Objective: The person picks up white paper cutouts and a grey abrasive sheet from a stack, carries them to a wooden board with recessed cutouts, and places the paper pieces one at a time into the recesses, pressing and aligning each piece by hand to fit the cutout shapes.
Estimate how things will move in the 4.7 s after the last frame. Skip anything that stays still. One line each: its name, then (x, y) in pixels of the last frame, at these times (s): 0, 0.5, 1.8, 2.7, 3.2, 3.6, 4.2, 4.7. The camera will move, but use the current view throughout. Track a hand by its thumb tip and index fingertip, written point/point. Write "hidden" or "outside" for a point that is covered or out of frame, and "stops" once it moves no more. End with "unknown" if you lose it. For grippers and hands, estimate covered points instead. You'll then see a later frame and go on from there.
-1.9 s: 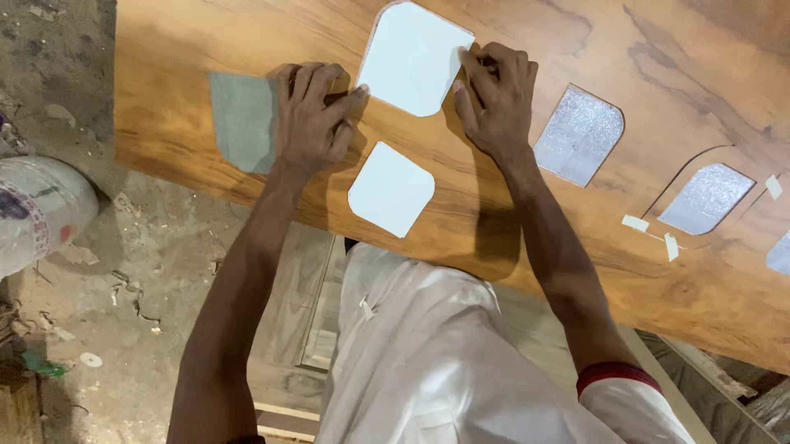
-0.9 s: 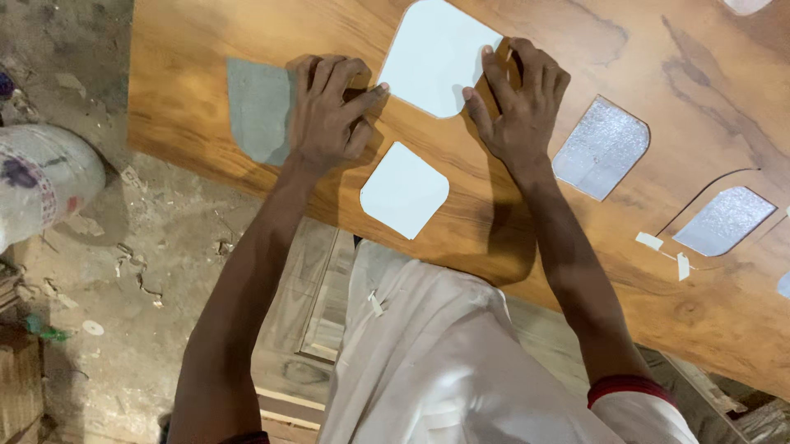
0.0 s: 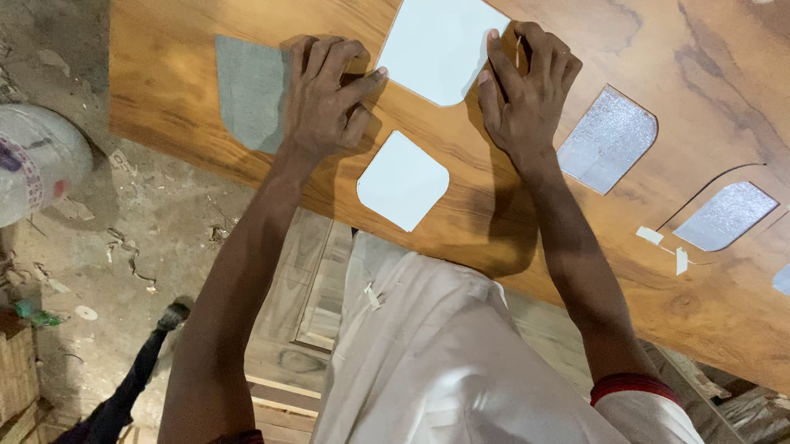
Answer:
white leaf-shaped paper cutout: (442, 46) (442, 42) (445, 43) (445, 47) (445, 47) (446, 44) (445, 40) (442, 71)
white leaf-shaped paper cutout: (402, 181) (402, 181) (402, 181) (402, 181) (402, 181) (402, 181) (402, 181) (398, 163)
left hand: (361, 104)/(380, 75) (354, 104)/(362, 52) (361, 100)/(379, 66) (360, 104)/(383, 73) (360, 102)/(381, 76) (362, 105)/(383, 71) (363, 98)/(380, 64) (367, 157)/(363, 134)
right hand: (489, 72)/(492, 37) (505, 70)/(508, 25) (496, 71)/(497, 33) (493, 75)/(499, 36) (494, 74)/(499, 35) (495, 70)/(500, 34) (511, 61)/(535, 17) (389, 224)/(438, 149)

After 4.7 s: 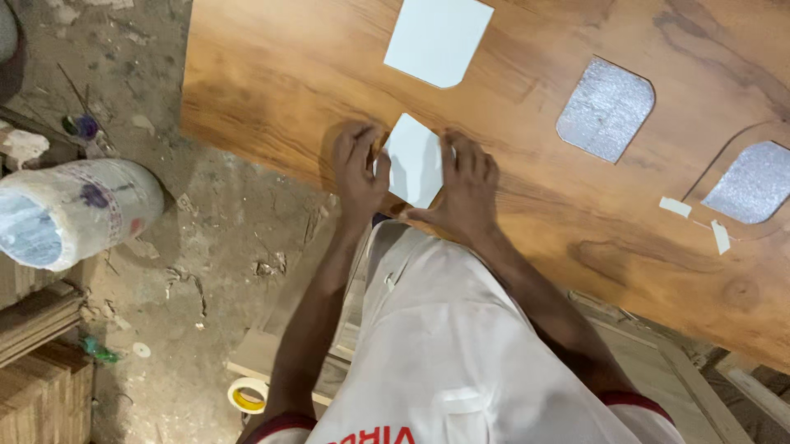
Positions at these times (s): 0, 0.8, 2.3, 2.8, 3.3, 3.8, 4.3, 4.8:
white leaf-shaped paper cutout: (412, 160) (419, 161) (548, 230) (557, 218) (561, 207) (580, 187) (581, 147) (579, 142)
left hand: (381, 149)/(377, 129) (388, 168)/(378, 143) (525, 210)/(521, 194) (571, 193)/(573, 178) (582, 175)/(573, 146) (591, 146)/(585, 127) (529, 115)/(555, 98) (531, 122)/(557, 110)
right hand: (404, 213)/(444, 137) (408, 207)/(441, 148) (556, 277)/(581, 216) (549, 259)/(589, 233) (542, 248)/(589, 230) (568, 228)/(590, 218) (562, 193)/(589, 179) (559, 189)/(585, 176)

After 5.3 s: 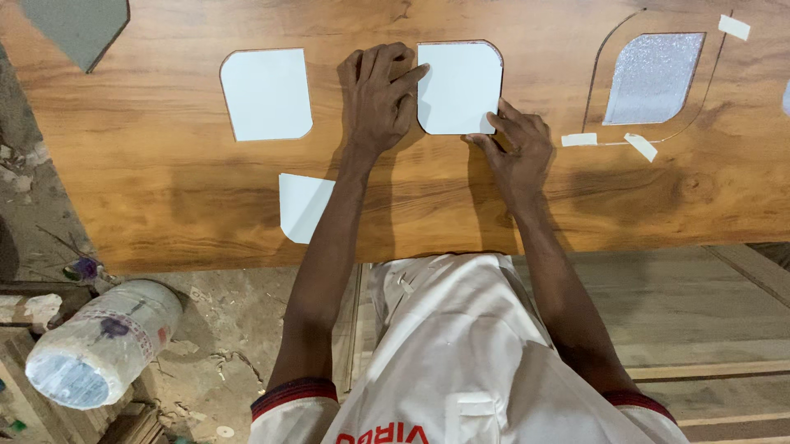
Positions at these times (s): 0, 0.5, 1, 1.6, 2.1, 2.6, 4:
left hand: (409, 89)/(424, 71) (415, 98)/(425, 77) (434, 96)/(424, 76) (434, 99)/(424, 70) (443, 119)/(431, 70) (441, 117)/(428, 72) (424, 90)/(420, 67)
right hand: (471, 137)/(490, 114) (502, 161)/(493, 137) (495, 160)/(488, 138) (496, 158)/(489, 137) (492, 157)/(491, 134) (494, 156)/(491, 136) (493, 150)/(493, 127)

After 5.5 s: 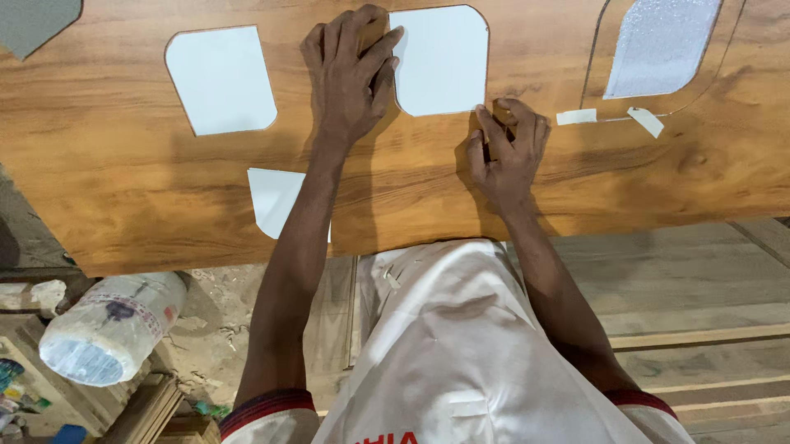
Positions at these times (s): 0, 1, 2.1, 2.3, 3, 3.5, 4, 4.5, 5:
left hand: (395, 61)/(398, 34) (397, 59)/(399, 35) (391, 63)/(397, 43) (392, 63)/(396, 44) (391, 63)/(397, 43) (393, 56)/(397, 39) (392, 63)/(395, 30) (394, 57)/(392, 28) (394, 33)/(394, 18)
right hand: (478, 133)/(478, 109) (495, 135)/(494, 112) (481, 140)/(476, 115) (482, 139)/(475, 114) (481, 139)/(473, 112) (482, 137)/(472, 108) (476, 132)/(485, 103) (468, 130)/(483, 101) (467, 131)/(477, 111)

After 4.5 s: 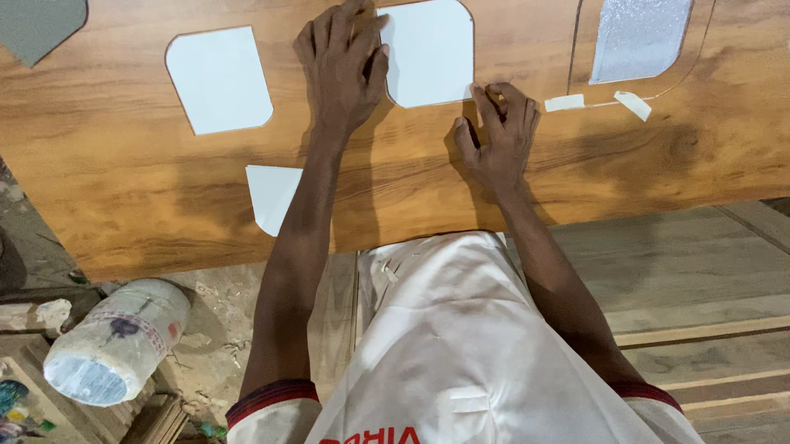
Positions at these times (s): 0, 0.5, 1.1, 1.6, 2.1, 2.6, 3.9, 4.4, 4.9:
white leaf-shaped paper cutout: (427, 53) (428, 55) (425, 54) (416, 70) (415, 66) (415, 63) (427, 39) (431, 37) (434, 37)
left hand: (385, 49)/(383, 21) (385, 26)/(384, 11) (394, 1)/(366, 6) (387, 47)/(371, 31) (372, 64)/(358, 49) (370, 131)/(369, 141) (379, 82)/(372, 48) (388, 88)/(389, 48) (388, 88)/(392, 53)
right hand: (461, 119)/(474, 89) (460, 118)/(469, 99) (459, 116)/(469, 94) (404, 124)/(465, 53) (397, 126)/(464, 62) (411, 141)/(466, 82) (440, 95)/(436, 4) (449, 95)/(447, 11) (513, 56)/(493, 23)

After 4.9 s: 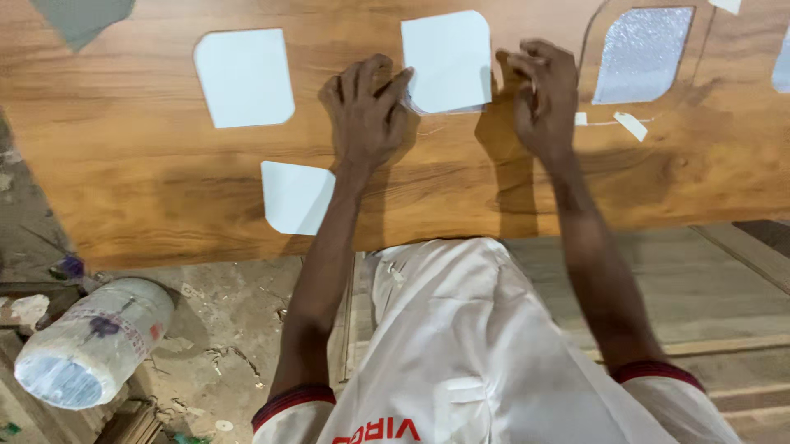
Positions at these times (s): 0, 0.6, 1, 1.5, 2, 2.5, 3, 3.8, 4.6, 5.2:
white leaf-shaped paper cutout: (447, 62) (442, 69) (445, 72) (443, 75) (443, 74) (442, 76) (438, 72) (428, 50) (444, 56) (447, 56)
left hand: (401, 105)/(407, 74) (394, 107)/(404, 78) (395, 107)/(406, 77) (392, 108)/(403, 80) (410, 71)/(404, 39) (402, 46)/(396, 40) (412, 24)/(389, 35) (390, 134)/(395, 135) (391, 93)/(386, 68) (395, 100)/(393, 69)
right hand: (519, 84)/(503, 52) (499, 130)/(485, 100) (497, 133)/(480, 109) (490, 134)/(478, 112) (493, 132)/(480, 109) (489, 127)/(479, 107) (484, 123)/(479, 104) (392, 118)/(482, 38) (461, 108)/(462, 13) (461, 113)/(466, 20)

